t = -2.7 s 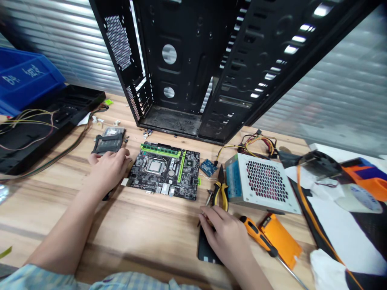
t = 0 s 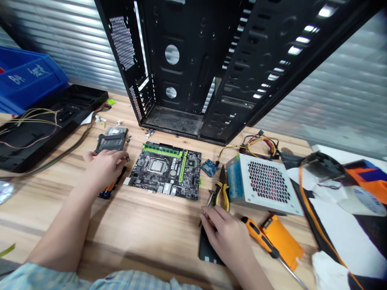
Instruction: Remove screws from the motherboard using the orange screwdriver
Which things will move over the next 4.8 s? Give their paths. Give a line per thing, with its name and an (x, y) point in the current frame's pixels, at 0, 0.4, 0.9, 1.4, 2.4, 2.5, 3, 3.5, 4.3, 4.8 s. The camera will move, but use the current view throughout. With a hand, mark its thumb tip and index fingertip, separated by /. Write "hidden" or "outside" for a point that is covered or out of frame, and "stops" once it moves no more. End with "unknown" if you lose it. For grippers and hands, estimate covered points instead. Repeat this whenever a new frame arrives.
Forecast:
left hand: (124, 159)/(127, 159) (124, 158)/(126, 159) (122, 158)/(127, 159) (119, 161)/(128, 161) (123, 159)/(126, 157) (123, 159)/(126, 158) (122, 160)/(128, 160) (122, 159)/(129, 151) unknown

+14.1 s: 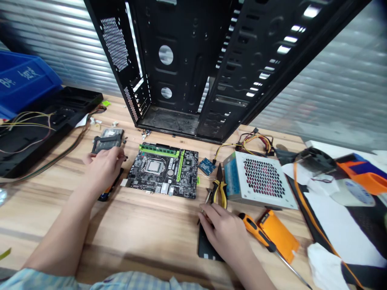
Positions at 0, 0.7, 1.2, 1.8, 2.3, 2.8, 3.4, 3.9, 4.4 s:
left hand: (122, 156)/(123, 158) (121, 157)/(121, 155) (121, 157)/(123, 158) (121, 157)/(123, 157) (121, 156)/(122, 149) (121, 156)/(125, 151) (120, 155)/(122, 155) (120, 156)/(122, 156) (120, 155)/(124, 154)

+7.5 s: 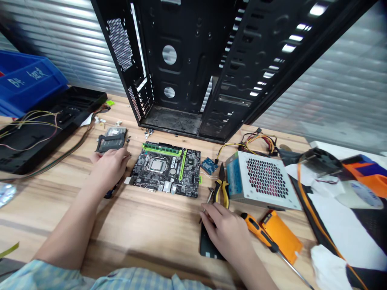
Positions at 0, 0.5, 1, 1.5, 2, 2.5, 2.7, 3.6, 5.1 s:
small black screw: hidden (129, 154) (130, 154) (131, 154) (131, 154) (133, 147) (135, 143) (137, 138) (137, 138)
left hand: (127, 156)/(128, 158) (128, 155)/(130, 150) (129, 156)/(131, 154) (129, 157)/(131, 152) (128, 156)/(131, 150) (130, 155)/(132, 152) (129, 156)/(132, 155) (130, 156)/(129, 157) (131, 155)/(133, 152)

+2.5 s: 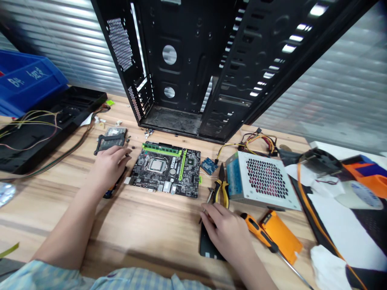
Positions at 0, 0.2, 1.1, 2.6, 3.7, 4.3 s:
small black screw: (133, 147) (135, 143) (137, 138) stops

